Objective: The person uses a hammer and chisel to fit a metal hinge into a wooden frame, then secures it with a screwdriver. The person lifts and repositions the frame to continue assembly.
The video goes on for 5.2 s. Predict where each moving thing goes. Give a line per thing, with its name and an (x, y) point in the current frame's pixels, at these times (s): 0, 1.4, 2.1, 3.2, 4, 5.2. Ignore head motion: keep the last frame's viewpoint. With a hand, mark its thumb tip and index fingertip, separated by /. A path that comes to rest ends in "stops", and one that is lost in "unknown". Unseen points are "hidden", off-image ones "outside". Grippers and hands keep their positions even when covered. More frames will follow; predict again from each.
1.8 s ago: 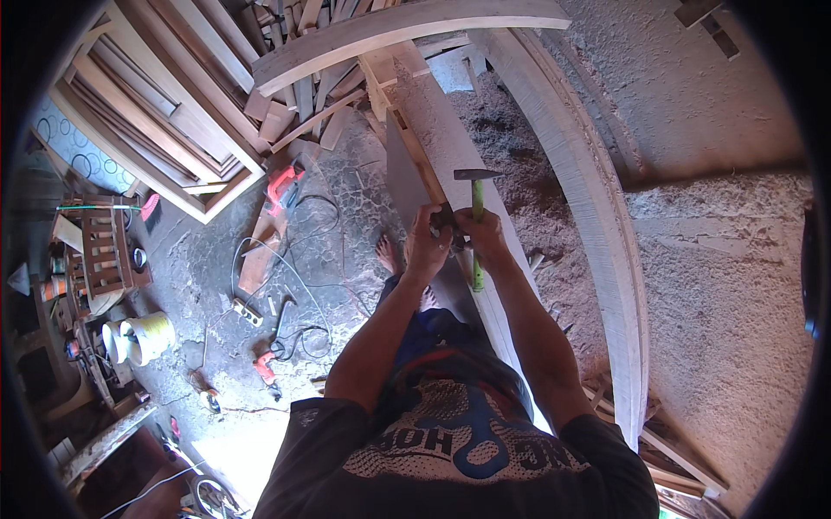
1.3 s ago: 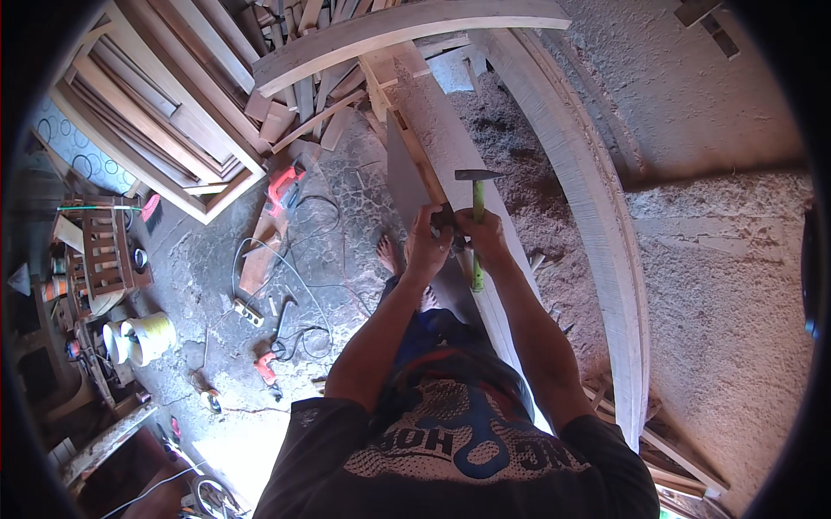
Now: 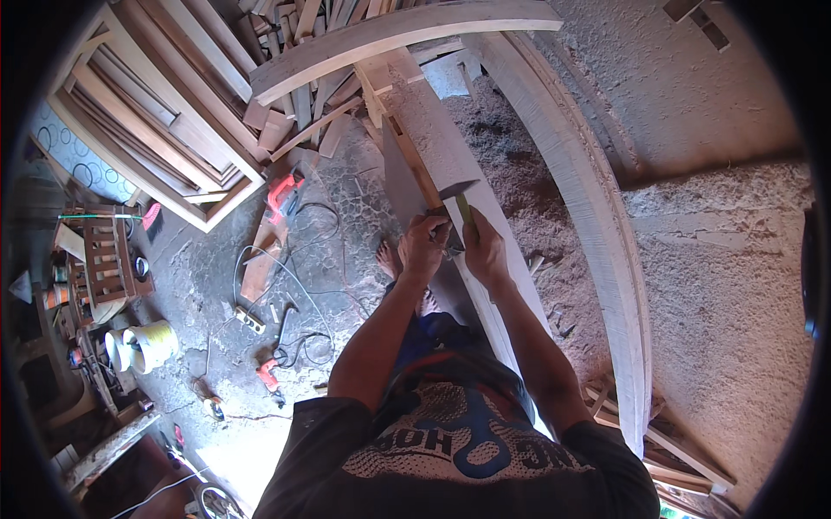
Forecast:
green-handled hammer: (466, 215) (482, 241) (476, 241) (505, 296) stops
red-handled screwdriver: hidden hidden hidden (501, 269) (490, 247) (509, 244)
left hand: (448, 227)/(443, 221) (439, 232)/(423, 220) (442, 229)/(426, 221) (470, 249)/(483, 262) (481, 245)/(489, 252) (525, 268)/(526, 239)
right hand: (464, 227)/(469, 208) (478, 260)/(479, 228) (478, 254)/(477, 223) (520, 293)/(505, 268) (517, 274)/(491, 245) (504, 240)/(510, 252)

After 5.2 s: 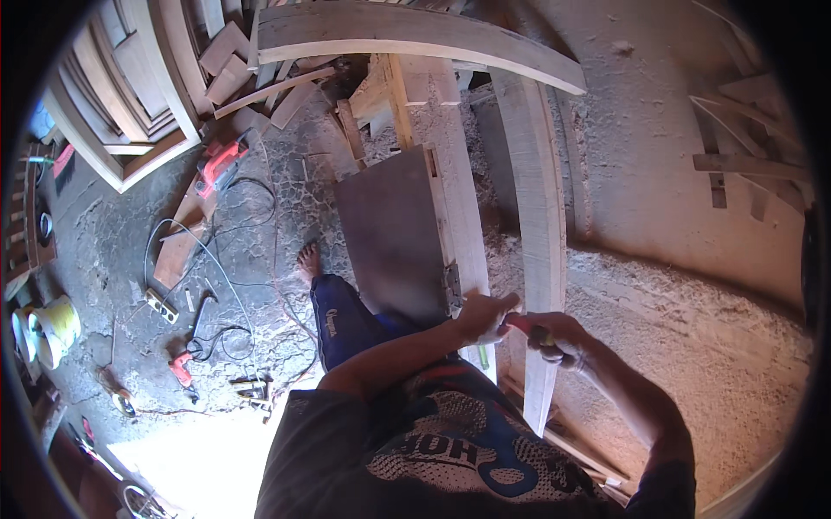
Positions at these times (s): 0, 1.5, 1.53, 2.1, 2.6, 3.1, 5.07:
red-handled screwdriver: (522, 324) (518, 323) (518, 326) (505, 321) (514, 322) (515, 322) (502, 310)
left hand: (506, 325)/(514, 304) (509, 318)/(513, 303) (509, 318)/(513, 304) (474, 306)/(463, 281) (455, 286)/(438, 280) (453, 288)/(442, 287) (450, 287)/(443, 298)

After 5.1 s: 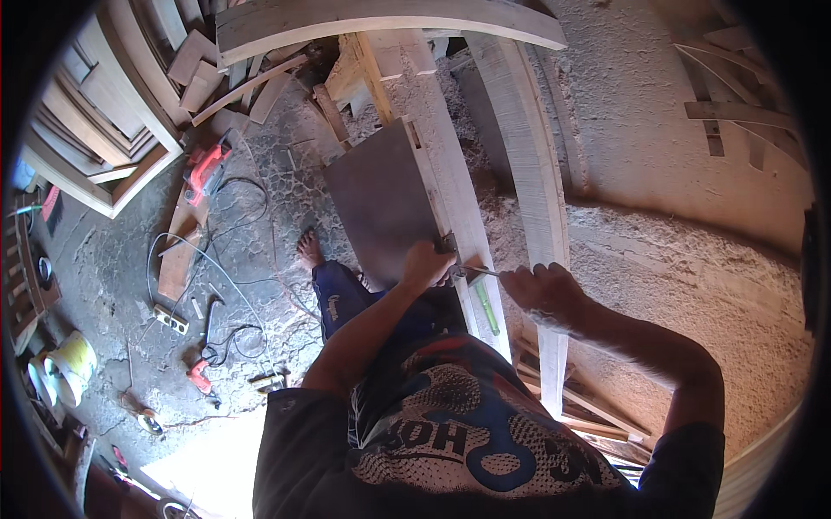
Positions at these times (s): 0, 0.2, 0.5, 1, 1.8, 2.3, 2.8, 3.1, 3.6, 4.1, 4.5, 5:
red-handled screwdriver: (505, 276) (516, 284) (504, 284) (507, 284) (504, 284) (517, 303) (516, 302) (518, 293) (523, 289) (532, 284) (529, 292) (524, 289)
left hand: (451, 258)/(445, 269) (451, 258)/(445, 271) (452, 258)/(445, 270) (452, 263)/(440, 262) (450, 265)/(444, 259) (464, 287)/(448, 283) (471, 282)/(449, 286) (473, 289)/(462, 281) (478, 286)/(479, 280) (480, 278)/(480, 273) stops
right hand: (522, 287)/(513, 280) (511, 286)/(506, 288) (517, 300)/(506, 286) (517, 292)/(510, 276) (509, 294)/(502, 283) (529, 317)/(520, 300) (528, 318)/(519, 300) (529, 306)/(520, 291) (540, 312)/(534, 289) (554, 297)/(556, 284) (544, 305)/(544, 284) (537, 311)/(542, 291)

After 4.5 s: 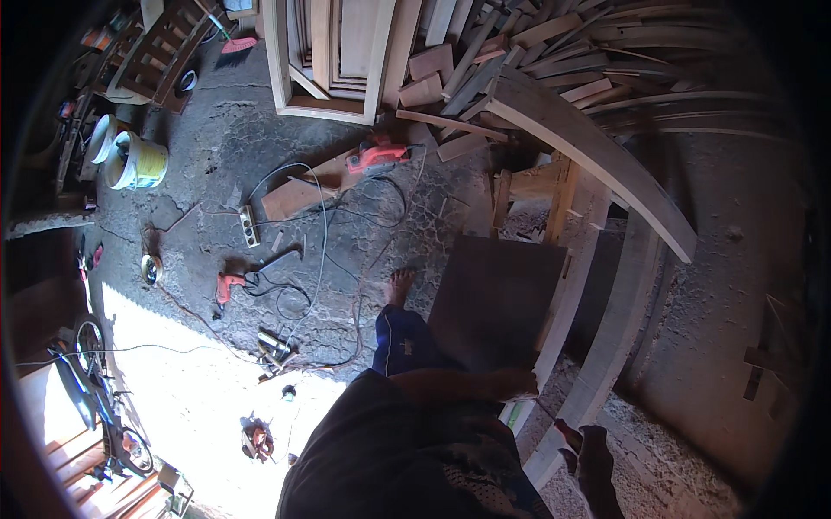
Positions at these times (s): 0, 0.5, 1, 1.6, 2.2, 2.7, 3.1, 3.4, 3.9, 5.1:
left hand: (528, 399)/(527, 395) (522, 398)/(527, 395) (514, 396)/(526, 393) (513, 397)/(536, 380) (510, 399)/(522, 394) (515, 396)/(522, 396) (514, 395)/(525, 393) (515, 395)/(526, 394) (512, 395)/(528, 393) (521, 392)/(532, 383)
right hand: (567, 443)/(576, 428) (559, 444)/(572, 432) (563, 439)/(573, 435) (555, 433)/(563, 431) (558, 420)/(558, 414) (553, 428)/(547, 428) (564, 423)/(555, 428) (554, 436)/(559, 421) (557, 431)/(558, 419) (559, 438)/(559, 425)

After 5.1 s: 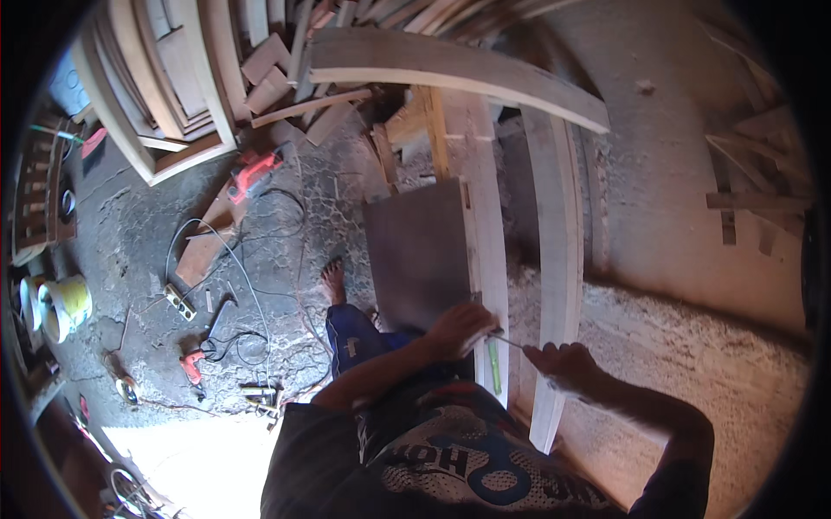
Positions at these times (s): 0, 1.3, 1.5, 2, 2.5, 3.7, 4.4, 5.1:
left hand: (483, 335)/(488, 323) (472, 319)/(461, 321) (474, 319)/(463, 321) (474, 318)/(463, 319) (474, 311)/(464, 313) (474, 320)/(464, 322) stops
right hand: (542, 365)/(536, 353) (540, 342)/(534, 352) (533, 360)/(537, 350) (536, 348)/(529, 353) (539, 346)/(533, 355) (536, 350)/(529, 356) (540, 341)/(534, 344) (537, 357)/(535, 338)

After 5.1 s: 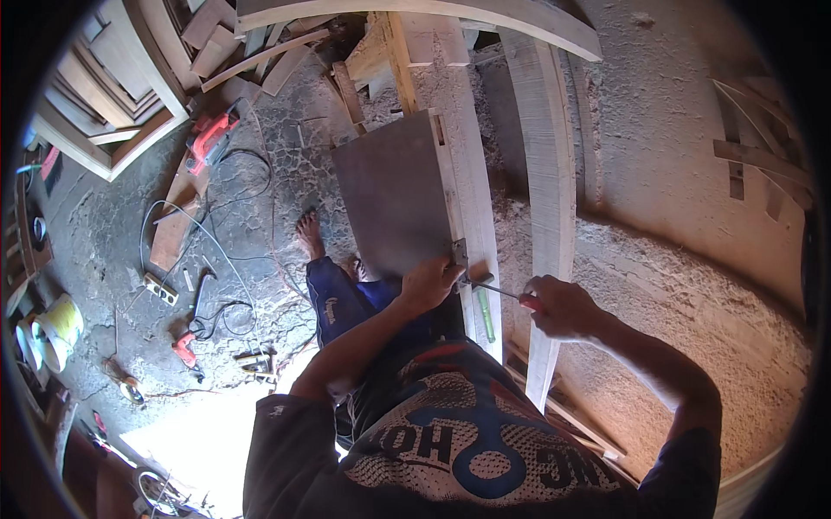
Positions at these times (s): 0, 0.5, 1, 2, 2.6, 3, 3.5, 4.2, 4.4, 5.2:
red-handled screwdriver: (526, 300) (527, 295) (535, 308) (526, 294) (520, 298) (529, 276) (520, 284) (518, 283) (521, 283) (532, 278)
left hand: (462, 269)/(452, 270) (463, 268)/(452, 270) (463, 268)/(452, 270) (463, 270)/(451, 273) (460, 276)/(449, 278) (468, 260)/(456, 276) (482, 252)/(488, 264) (484, 255)/(488, 265) (485, 255)/(490, 265) (486, 246)/(493, 256)
right hand: (533, 312)/(530, 291) (533, 305)/(526, 295) (534, 296)/(526, 299) (531, 302)/(524, 294) (524, 318)/(520, 302) (542, 296)/(534, 279) (531, 307)/(522, 284) (534, 306)/(519, 281) (536, 307)/(522, 282) (539, 272)/(531, 266)

